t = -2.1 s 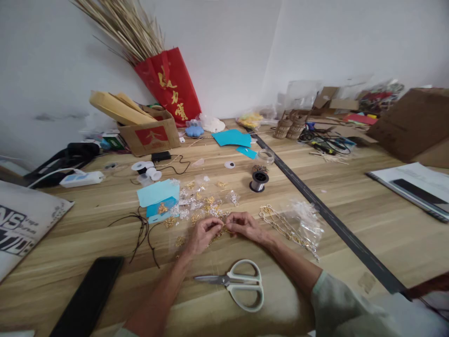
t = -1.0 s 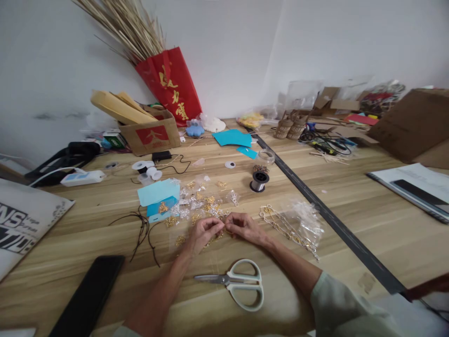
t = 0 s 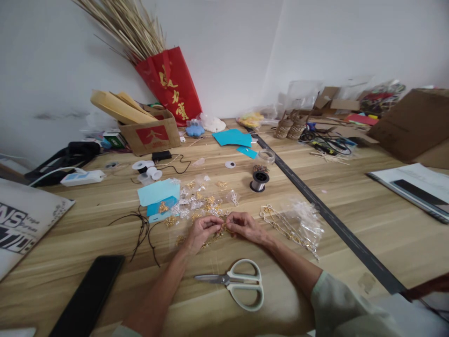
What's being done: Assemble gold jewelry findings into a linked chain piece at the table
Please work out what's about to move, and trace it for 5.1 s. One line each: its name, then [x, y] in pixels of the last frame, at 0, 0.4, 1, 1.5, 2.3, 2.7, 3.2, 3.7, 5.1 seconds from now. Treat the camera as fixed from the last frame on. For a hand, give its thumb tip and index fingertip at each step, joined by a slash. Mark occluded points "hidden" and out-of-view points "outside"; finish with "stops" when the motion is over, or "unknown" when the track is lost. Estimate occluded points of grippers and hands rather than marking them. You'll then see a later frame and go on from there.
left hand: [223, 228]/[223, 223] [224, 227]/[223, 222] [226, 229]/[223, 223] [225, 228]/[224, 223] [226, 230]/[223, 223] [225, 233]/[223, 223] [222, 232]/[224, 225] [221, 234]/[223, 229] [225, 234]/[222, 236]

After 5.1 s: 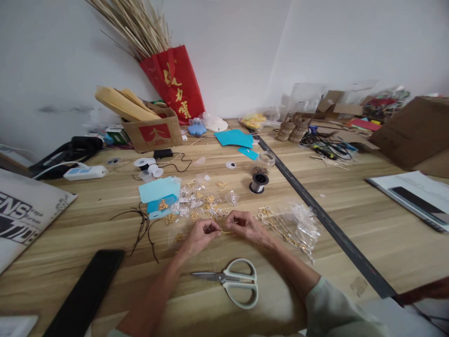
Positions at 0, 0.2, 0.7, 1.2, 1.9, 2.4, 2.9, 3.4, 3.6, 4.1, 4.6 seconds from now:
left hand: [224, 234]/[221, 235] [222, 233]/[220, 232] [223, 230]/[222, 231] [223, 229]/[225, 229] [225, 228]/[222, 233] [221, 224]/[218, 230] stops
right hand: [226, 227]/[229, 229] [226, 227]/[228, 229] [230, 225]/[231, 228] [230, 225]/[231, 227] [229, 222]/[230, 224] [241, 223]/[236, 223] [240, 217]/[238, 221] [230, 219]/[228, 221] [226, 223]/[224, 226] [222, 224]/[221, 226] [217, 222]/[214, 224]

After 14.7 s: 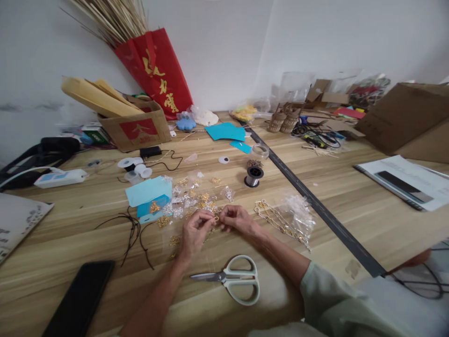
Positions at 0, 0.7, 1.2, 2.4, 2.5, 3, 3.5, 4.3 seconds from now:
right hand: [218, 219]/[221, 220] [221, 213]/[223, 215] [222, 212]/[223, 214] [222, 210]/[225, 213] [222, 209]/[224, 213] [223, 211]/[224, 214] [223, 211]/[223, 213] [219, 223]/[218, 221]

